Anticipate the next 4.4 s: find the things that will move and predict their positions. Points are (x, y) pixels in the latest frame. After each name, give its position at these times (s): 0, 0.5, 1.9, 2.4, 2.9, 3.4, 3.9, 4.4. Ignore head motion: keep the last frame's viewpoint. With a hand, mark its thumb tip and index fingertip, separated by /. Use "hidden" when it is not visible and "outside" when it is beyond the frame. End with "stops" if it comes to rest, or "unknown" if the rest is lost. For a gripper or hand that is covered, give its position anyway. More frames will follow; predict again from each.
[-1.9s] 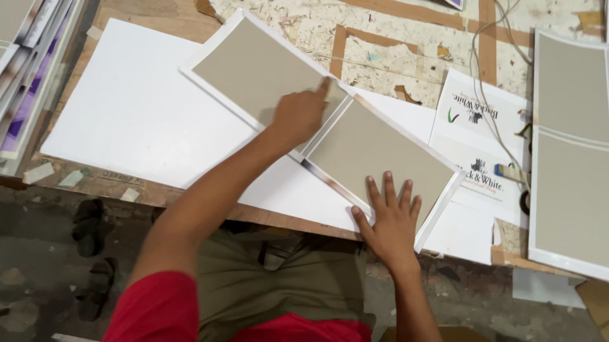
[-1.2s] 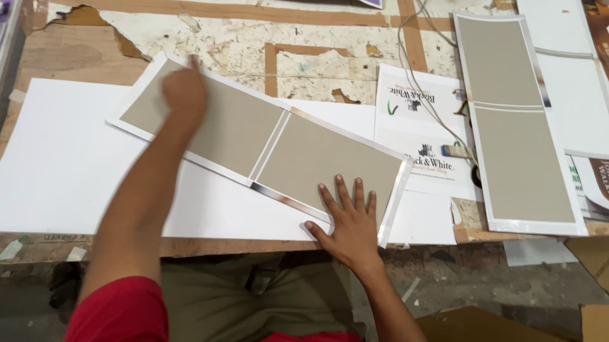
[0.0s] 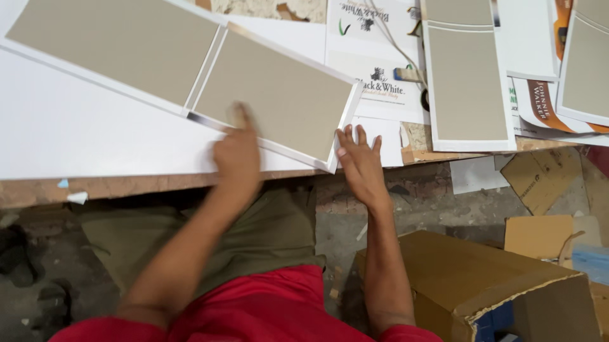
grey two-panel cover board with white edges: (207, 69) (210, 78) (206, 85) (212, 70) (254, 122) (247, 103) (241, 118) (239, 121)
blue and cream folding tool: (238, 123) (241, 141) (319, 132) (203, 154) outside stops
left hand: (242, 141)/(233, 103) (239, 146)/(235, 121) (336, 146)/(346, 142) (226, 163)/(239, 153) (107, 110)/(83, 97) (119, 112)/(81, 107) (106, 142)/(63, 139) (109, 143)/(62, 137)
right hand: (340, 154)/(342, 133) (335, 160)/(338, 138) (329, 180)/(364, 158) (328, 198)/(338, 138) (257, 78)/(247, 61) (140, 40)/(119, 12) (125, 68)/(99, 40) (125, 67)/(99, 41)

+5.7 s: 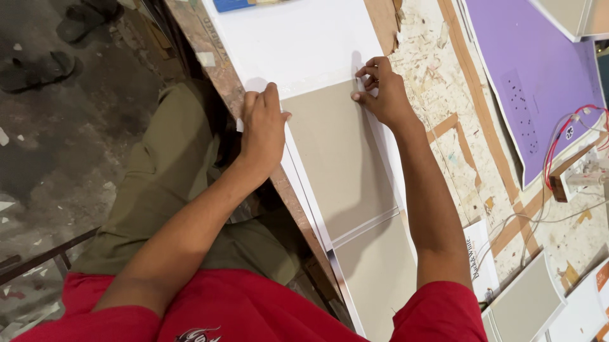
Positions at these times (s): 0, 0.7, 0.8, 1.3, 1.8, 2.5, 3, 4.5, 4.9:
grey two-panel cover board with white edges: (365, 229) (367, 238) (367, 242) (368, 250) (367, 240) (367, 233) (377, 222) (366, 232) (369, 230)
blue and cream folding tool: (255, 2) (255, 2) (255, 2) (255, 2) (255, 2) (255, 2) outside (355, 54) (350, 55)
left hand: (286, 116)/(275, 86) (287, 129)/(260, 86) (290, 130)/(264, 86) (289, 137)/(292, 116) (268, 146)/(275, 135) (271, 143)/(275, 127) outside (375, 60)/(380, 59) (338, 124)/(335, 86)
right hand: (352, 95)/(368, 67) (360, 105)/(371, 55) (363, 107)/(369, 60) (357, 116)/(353, 99) (377, 116)/(363, 98) (294, 113)/(308, 84) (357, 104)/(379, 95) (355, 138)/(401, 118) (358, 134)/(390, 113)

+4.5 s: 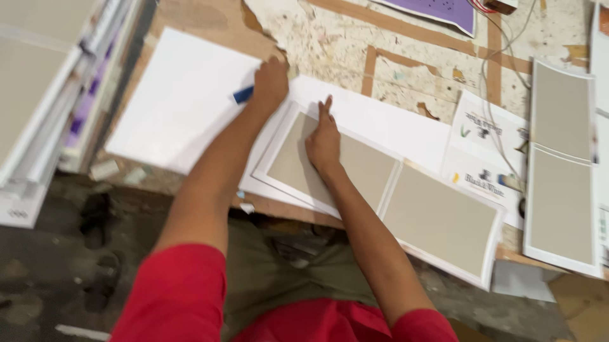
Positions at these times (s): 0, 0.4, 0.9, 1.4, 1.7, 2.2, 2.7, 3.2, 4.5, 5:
grey two-panel cover board with white edges: (389, 188) (391, 183) (385, 183) (44, 28) (26, 75) (37, 95) (37, 95) (37, 95) hidden hidden
grey two-panel cover board with white edges: outside outside outside outside outside outside outside (398, 11) (354, 200) (354, 199)
blue and cream folding tool: (264, 85) (195, 104) stops
left hand: (281, 72)/(283, 67) (299, 139)/(272, 119) (267, 162)/(268, 151) outside (4, 151)/(30, 129) outside (214, 157)/(217, 144) (280, 41)/(258, 15) (260, 158)/(246, 153) (256, 163)/(226, 149)
right hand: (318, 136)/(332, 95) (318, 132)/(323, 98) (273, 128)/(272, 103) (275, 149)/(273, 134) (349, 156)/(354, 137) (406, 114)/(415, 103) (458, 48)/(495, 58) (478, 51)/(473, 57) (300, 104)/(289, 87) (292, 109)/(277, 76)

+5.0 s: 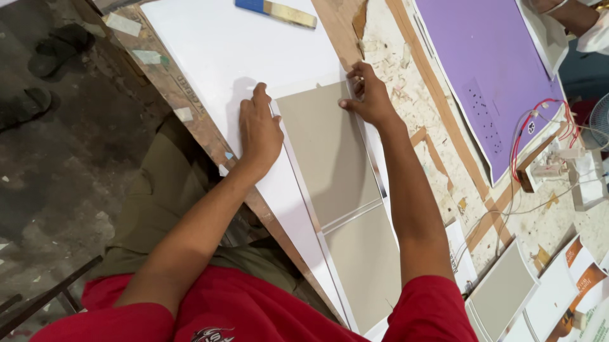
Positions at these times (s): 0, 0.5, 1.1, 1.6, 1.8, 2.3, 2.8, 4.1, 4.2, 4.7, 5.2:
grey two-panel cover board with white edges: (352, 216) (349, 224) (349, 222) (351, 225) (352, 229) (346, 231) (346, 236) (347, 227) (339, 232) (356, 217) (354, 218)
blue and cream folding tool: (276, 10) (276, 10) (276, 10) (276, 10) (276, 10) (276, 10) (276, 10) (276, 10) (276, 10) (276, 10) (234, 11)
left hand: (275, 118)/(263, 82) (271, 121)/(261, 81) (272, 123)/(262, 82) (275, 126)/(267, 89) (283, 129)/(267, 87) (281, 131)/(256, 85) (282, 134)/(269, 79) (278, 125)/(294, 106) (280, 126)/(288, 114) (264, 131)/(280, 111) (245, 43)/(238, 4)
right hand: (339, 104)/(352, 67) (338, 110)/(347, 76) (337, 111)/(351, 70) (340, 114)/(350, 80) (341, 118)/(356, 76) (340, 117)/(349, 64) (347, 124)/(347, 81) (331, 110)/(324, 98) (295, 117)/(290, 93) (320, 89)/(347, 80) (305, 97)/(335, 92)

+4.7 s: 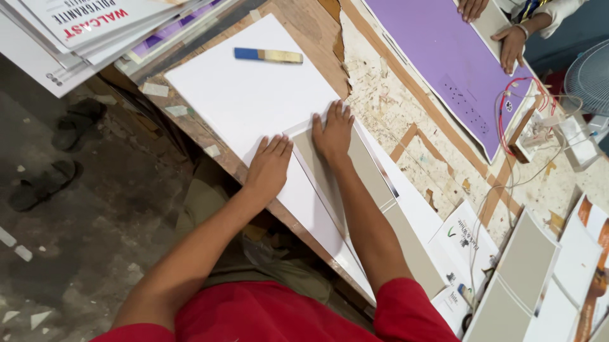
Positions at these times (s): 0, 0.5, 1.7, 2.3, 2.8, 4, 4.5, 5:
grey two-panel cover board with white edges: (373, 215) (372, 216) (376, 206) (376, 203) (373, 211) (366, 200) (340, 181) (339, 180)
blue and cream folding tool: (268, 55) (233, 72) (238, 170) (254, 142) (275, 105) (279, 186) (218, 114) (305, 205)
left hand: (278, 162)/(288, 141) (247, 94)/(235, 66) (246, 183)/(265, 179) (275, 151)/(283, 151) (292, 99)/(291, 92) (281, 195)/(279, 177) (222, 118)/(222, 97) (305, 201)/(304, 196)
right hand: (316, 114)/(336, 101) (305, 125)/(329, 114) (309, 127)/(311, 122) (329, 135)/(334, 121) (329, 132)/(335, 123) (421, 233)/(453, 243) (390, 243)/(404, 234) (390, 245)/(406, 236)

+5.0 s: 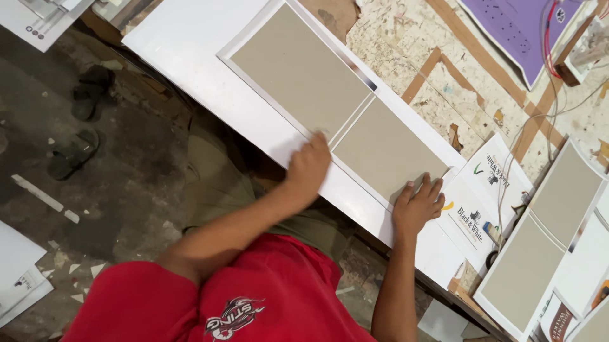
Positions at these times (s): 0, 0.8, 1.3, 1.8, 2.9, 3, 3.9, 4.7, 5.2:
grey two-panel cover board with white edges: (353, 123) (304, 76) (295, 101) (275, 91) (291, 87) (294, 90) (303, 106) (303, 107) (310, 97)
blue and cream folding tool: (317, 148) (274, 114) hidden hidden (299, 164) (258, 139) (402, 113) (373, 174) (366, 157)
left hand: (316, 143)/(315, 138) (277, 123)/(279, 102) (359, 212)/(360, 201) (296, 73)/(294, 70) (308, 153)/(299, 129) (269, 125)/(257, 100) (418, 124)/(426, 121) (387, 190)/(394, 185) (377, 169)/(394, 166)
right hand: (410, 185)/(428, 176) (356, 165)/(377, 152) (372, 160)/(382, 152) (371, 169)/(406, 158) (383, 165)/(396, 151) (386, 166)/(401, 153) (372, 208)/(379, 204) (384, 196)/(407, 165) (388, 194)/(407, 175)

